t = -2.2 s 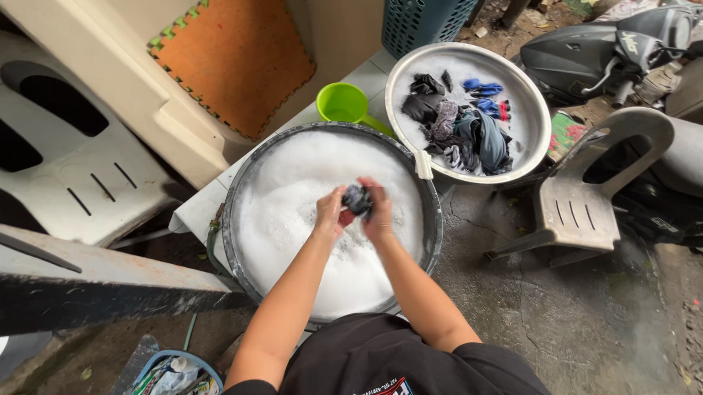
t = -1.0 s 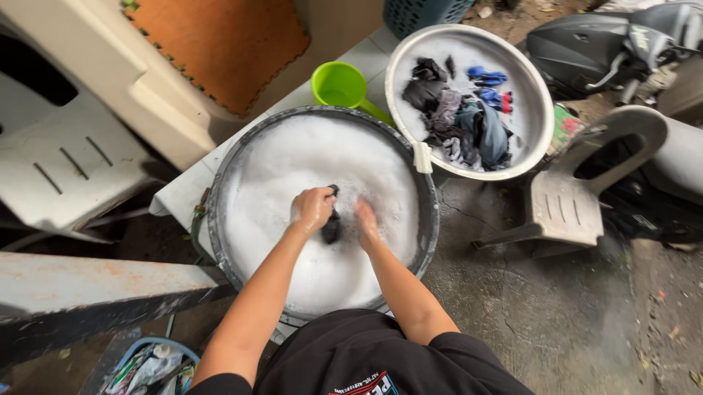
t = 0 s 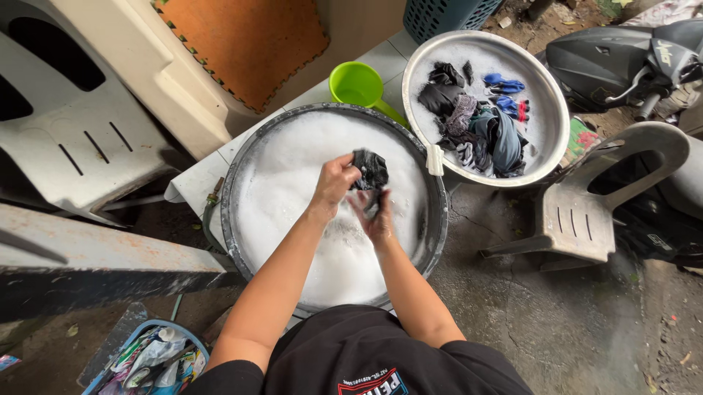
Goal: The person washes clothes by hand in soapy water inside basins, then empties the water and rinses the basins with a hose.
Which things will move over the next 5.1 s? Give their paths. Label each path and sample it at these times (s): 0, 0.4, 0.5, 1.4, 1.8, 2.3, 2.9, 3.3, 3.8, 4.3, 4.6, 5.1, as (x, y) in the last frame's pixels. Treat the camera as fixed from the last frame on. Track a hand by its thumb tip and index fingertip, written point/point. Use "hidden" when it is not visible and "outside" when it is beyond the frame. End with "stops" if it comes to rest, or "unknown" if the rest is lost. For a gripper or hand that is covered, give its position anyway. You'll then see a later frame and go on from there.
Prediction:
small black garment: (369, 172) (360, 185) (355, 199) (344, 212) (344, 213) (336, 187) (346, 189) (352, 190) (340, 198) (331, 216) (342, 205) (365, 183)
left hand: (358, 171)/(364, 165) (356, 179)/(361, 188) (355, 179)/(358, 187) (357, 179)/(365, 165) (357, 172)/(366, 161) (334, 182)/(335, 169) (359, 191)/(356, 195) (341, 157)/(344, 159) (331, 176)/(342, 181) (334, 207)/(327, 220) (327, 244)/(320, 245) (377, 182)/(373, 172)
right hand: (385, 184)/(369, 183) (353, 176)/(354, 185) (353, 172)/(356, 175) (354, 190)/(349, 197) (345, 191)/(344, 197) (351, 202)/(346, 199) (363, 184)/(342, 189) (373, 174)/(356, 171) (329, 200)/(336, 199) (343, 206)/(340, 206) (358, 212)/(345, 213) (355, 186)/(340, 189)

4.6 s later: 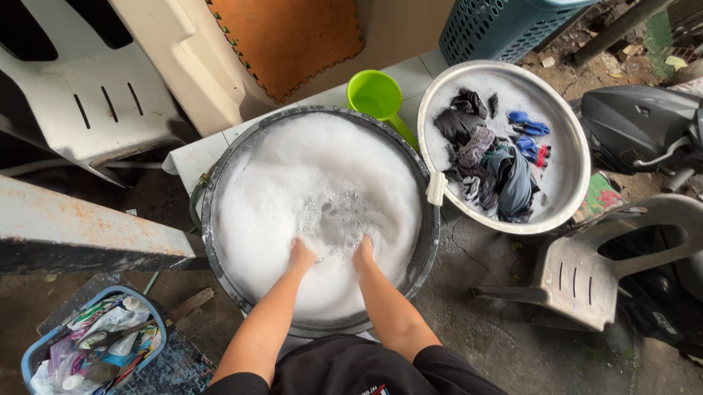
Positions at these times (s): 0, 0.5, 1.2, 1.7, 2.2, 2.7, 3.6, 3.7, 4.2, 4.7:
small black garment: (341, 214) (367, 198) (342, 217) (354, 206) (445, 173) (460, 156) stops
white soap bar: (436, 189) (436, 189) (436, 189) (436, 189) (438, 180) (439, 173) (280, 260) (256, 291) (204, 350) (164, 323)
left hand: (318, 250)/(310, 250) (375, 202)/(373, 191) (370, 195)/(376, 201) (340, 155)/(347, 181) (447, 146)/(450, 157) (441, 187)/(428, 154) (293, 265)/(252, 259) (270, 296)/(222, 295) (201, 370)/(192, 361) (158, 356)/(150, 352)
right hand: (355, 224)/(341, 222) (356, 198)/(340, 197) (331, 222)/(337, 216) (343, 208)/(350, 201) (439, 173)/(445, 170) (438, 174)/(440, 164) (288, 266)/(273, 251) (264, 297)/(246, 283) (197, 357)/(180, 358) (155, 332)/(140, 334)

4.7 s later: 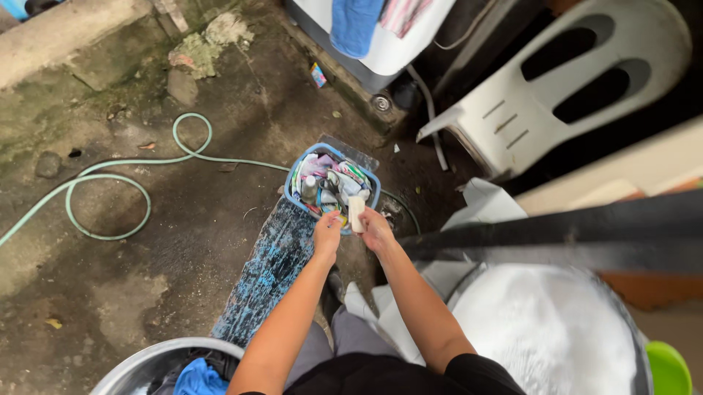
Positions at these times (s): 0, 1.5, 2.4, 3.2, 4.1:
white soap bar: (357, 214) (338, 158) (335, 149) stops
left hand: (339, 222)/(339, 214) (342, 175)/(343, 171) (457, 306)/(469, 306) (490, 336)/(480, 338) (444, 294)/(461, 283)
right hand: (359, 215)/(353, 203) (347, 167)/(349, 160) (481, 322)/(474, 304) (516, 353)/(505, 367) (491, 362)/(492, 360)

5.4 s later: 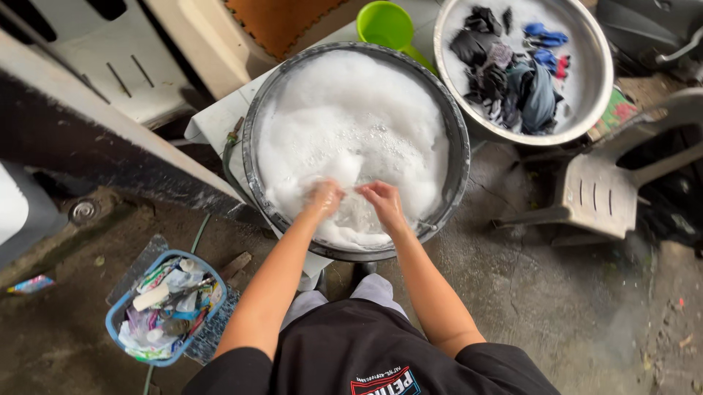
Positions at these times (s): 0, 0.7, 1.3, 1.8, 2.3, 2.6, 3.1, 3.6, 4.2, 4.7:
large black plastic basin: (356, 151) (363, 152) (360, 153) (354, 157) (360, 149) (360, 149) (355, 151) (353, 151) (351, 145) (349, 165)
left hand: (340, 197)/(334, 202) (290, 204)/(258, 197) (286, 203)/(268, 201) (286, 212)/(271, 203) (287, 195)/(273, 192) (287, 196)/(272, 189) (279, 200)/(269, 199) (280, 204)/(271, 199) (279, 195)/(270, 191) (280, 210)/(273, 203)
right hand: (362, 189)/(358, 188) (445, 206)/(477, 189) (446, 206)/(475, 198) (446, 214)/(464, 212) (438, 223)/(453, 220) (435, 228)/(449, 224) (426, 237)/(453, 230) (425, 238)/(446, 228) (386, 229)/(388, 229) (276, 198)/(272, 200)

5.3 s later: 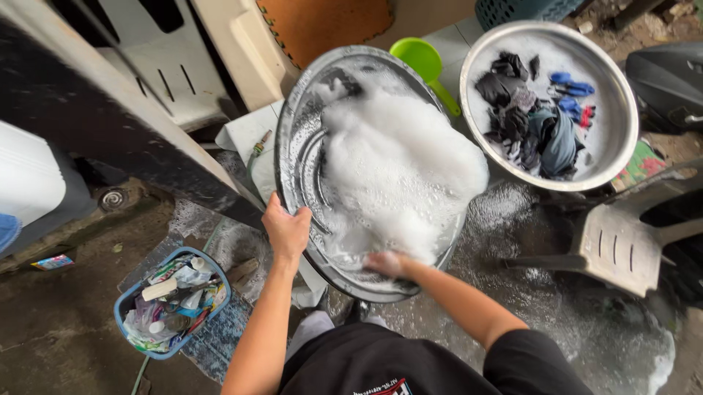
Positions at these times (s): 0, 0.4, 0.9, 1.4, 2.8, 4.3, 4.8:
large black plastic basin: (376, 176) (380, 170) (374, 174) (376, 169) (377, 168) (361, 164) (378, 156)
left hand: (301, 205)/(295, 195) (306, 204)/(300, 190) (307, 185)/(295, 196) (313, 192)/(301, 184) (327, 171)/(314, 180) (283, 196)/(264, 181) (311, 189)/(295, 166)
right hand: (364, 262)/(362, 261) (364, 232)/(358, 234) (314, 203)/(306, 191) (385, 258)/(385, 252) (345, 219)/(337, 216) (311, 274)/(298, 223) (313, 271)/(307, 224)

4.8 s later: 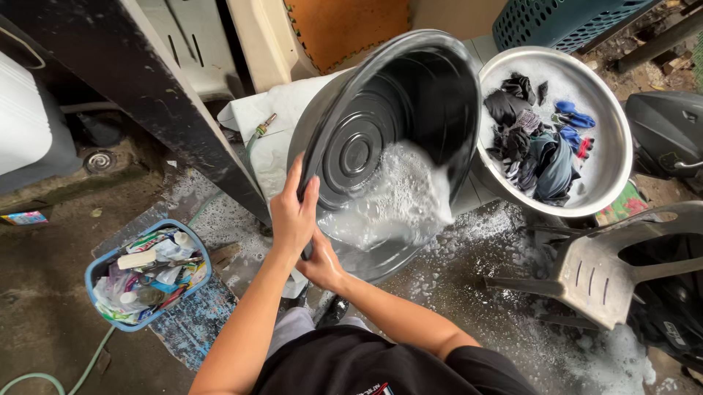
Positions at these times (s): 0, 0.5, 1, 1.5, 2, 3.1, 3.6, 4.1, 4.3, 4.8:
large black plastic basin: (384, 157) (401, 156) (400, 158) (386, 155) (386, 160) (408, 175) (385, 175) (371, 192) (371, 180) (369, 180)
left hand: (315, 180)/(301, 155) (322, 179)/(309, 153) (310, 180)/(303, 151) (346, 147)/(337, 130) (364, 155)/(354, 142) (396, 237)/(388, 220) (299, 161)/(294, 156) (272, 203)/(258, 200) (271, 198)/(259, 199) (279, 200)/(269, 192)
right hand: (304, 264)/(303, 216) (368, 244)/(365, 236) (340, 208)/(334, 208) (322, 176)/(314, 171) (367, 234)/(374, 217) (396, 220)/(407, 214) (455, 221)/(475, 214) (452, 209)/(464, 194) (436, 223)/(449, 205) (392, 215)/(401, 196)

